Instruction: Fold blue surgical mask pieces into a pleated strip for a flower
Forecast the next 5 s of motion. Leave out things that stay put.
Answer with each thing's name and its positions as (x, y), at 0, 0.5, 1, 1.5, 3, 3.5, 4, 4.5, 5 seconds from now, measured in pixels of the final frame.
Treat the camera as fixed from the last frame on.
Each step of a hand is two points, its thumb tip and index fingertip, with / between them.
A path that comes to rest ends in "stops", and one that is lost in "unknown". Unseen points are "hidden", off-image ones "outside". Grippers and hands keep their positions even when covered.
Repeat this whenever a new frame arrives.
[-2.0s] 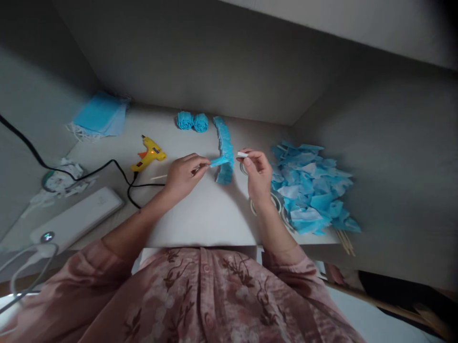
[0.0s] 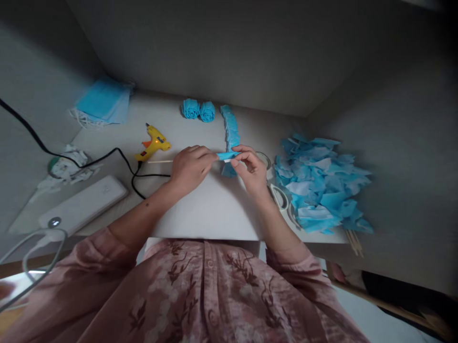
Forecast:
wooden skewer with blue wrapped tip: (221, 156) (221, 157) (221, 159) (219, 159) (222, 164) (218, 163) (218, 162) (219, 164) (217, 166)
left hand: (212, 159)/(217, 161) (213, 160)/(219, 161) (215, 161)/(218, 156) (214, 160)/(215, 162) (219, 166)/(217, 169) (215, 161)/(218, 157) stops
right hand: (232, 161)/(233, 163) (229, 161)/(229, 164) (229, 161)/(229, 165) (229, 161)/(229, 164) (221, 164)/(224, 145) (236, 155)/(229, 144) (225, 163)/(223, 156) (221, 165)/(221, 160) (223, 164)/(223, 163)

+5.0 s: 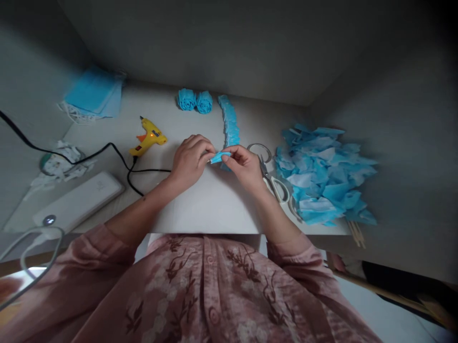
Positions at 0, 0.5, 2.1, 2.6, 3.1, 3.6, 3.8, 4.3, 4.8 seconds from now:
wooden skewer with blue wrapped tip: (215, 159) (216, 158) (217, 152) (218, 153) (217, 159) (208, 204) (208, 205) (229, 146) (223, 150)
right hand: (221, 156)/(221, 156) (222, 154)/(224, 155) (229, 152)/(229, 148) (229, 152)/(228, 148) (235, 147)/(229, 150) (237, 143)/(234, 142) (236, 144)/(233, 143) (258, 133)/(240, 137) (236, 146)/(232, 143)

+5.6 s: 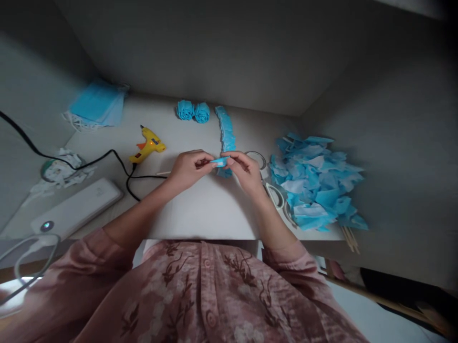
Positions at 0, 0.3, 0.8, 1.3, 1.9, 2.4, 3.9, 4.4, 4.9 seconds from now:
wooden skewer with blue wrapped tip: (215, 163) (216, 165) (213, 158) (215, 161) (214, 162) (219, 155) (213, 155) stops
left hand: (215, 164)/(214, 165) (213, 167)/(213, 168) (211, 160)/(210, 163) (211, 160)/(215, 161) (212, 163)/(214, 162) (215, 160)/(212, 162) (209, 162)/(213, 162) (210, 162)/(213, 161) (207, 154)/(210, 146)
right hand: (225, 160)/(221, 156) (216, 165)/(217, 155) (234, 153)/(229, 141) (222, 163)/(217, 154) (222, 162)/(221, 164) (231, 155)/(229, 163) (221, 164)/(215, 161) (221, 164)/(215, 162) (224, 158)/(222, 162)

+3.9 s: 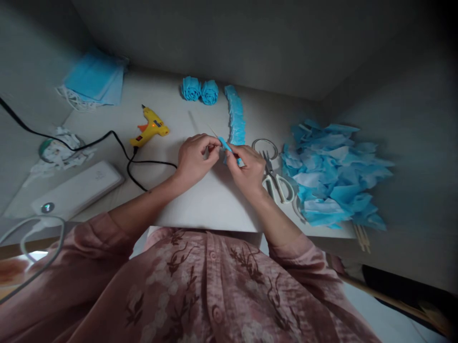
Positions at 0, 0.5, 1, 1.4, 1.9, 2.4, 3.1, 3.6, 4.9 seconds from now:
wooden skewer with blue wrapped tip: (220, 140) (221, 140) (219, 141) (220, 144) (222, 150) stops
left hand: (215, 149)/(220, 148) (217, 148)/(220, 148) (214, 139)/(217, 130) (218, 145)/(220, 146) (217, 150)/(219, 151) (218, 150)/(219, 151) (217, 150)/(221, 144) (216, 150)/(217, 150) (217, 150)/(220, 148)
right hand: (229, 151)/(222, 148) (229, 151)/(222, 148) (232, 144)/(229, 149) (230, 147)/(226, 139) (225, 151)/(223, 150) (223, 153)/(224, 150) stops

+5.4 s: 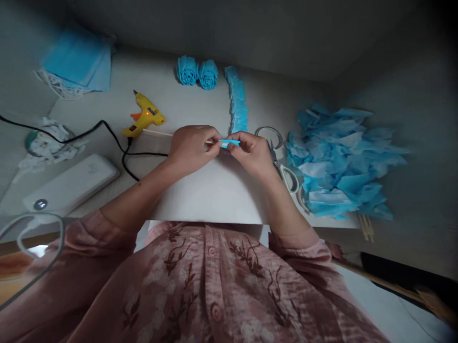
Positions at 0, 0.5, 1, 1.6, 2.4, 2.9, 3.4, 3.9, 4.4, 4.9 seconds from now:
wooden skewer with blue wrapped tip: (222, 142) (222, 130) (223, 129) (221, 132) (216, 129) (222, 139) (218, 133) (222, 125) stops
left hand: (216, 143)/(218, 144) (212, 129)/(219, 124) (220, 135)/(222, 135) (216, 137)/(218, 138) (217, 130)/(217, 131) (221, 138)/(220, 141) (218, 134)/(218, 127) (225, 136)/(223, 140) (222, 138)/(219, 136) (217, 133)/(219, 136)
right hand: (226, 144)/(224, 146) (235, 131)/(236, 145) (232, 136)/(230, 144) (228, 140)/(225, 147) (231, 136)/(226, 133) (225, 140)/(225, 120) (233, 135)/(228, 129) (235, 132)/(233, 136) (229, 138)/(225, 142) (232, 135)/(229, 138)

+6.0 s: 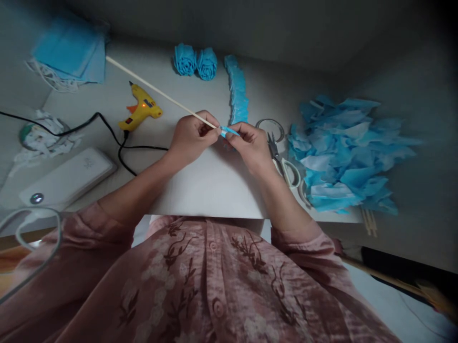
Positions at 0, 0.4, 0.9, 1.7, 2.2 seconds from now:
wooden skewer with blue wrapped tip: (221, 130) (215, 122) (221, 116) (220, 119) (221, 122)
left hand: (218, 131)/(216, 131) (214, 120)/(211, 123) (220, 129)/(220, 130) stops
right hand: (222, 131)/(224, 138) (227, 128)/(225, 130) (230, 126)/(230, 131) (227, 130)/(226, 135) (227, 131)/(226, 136)

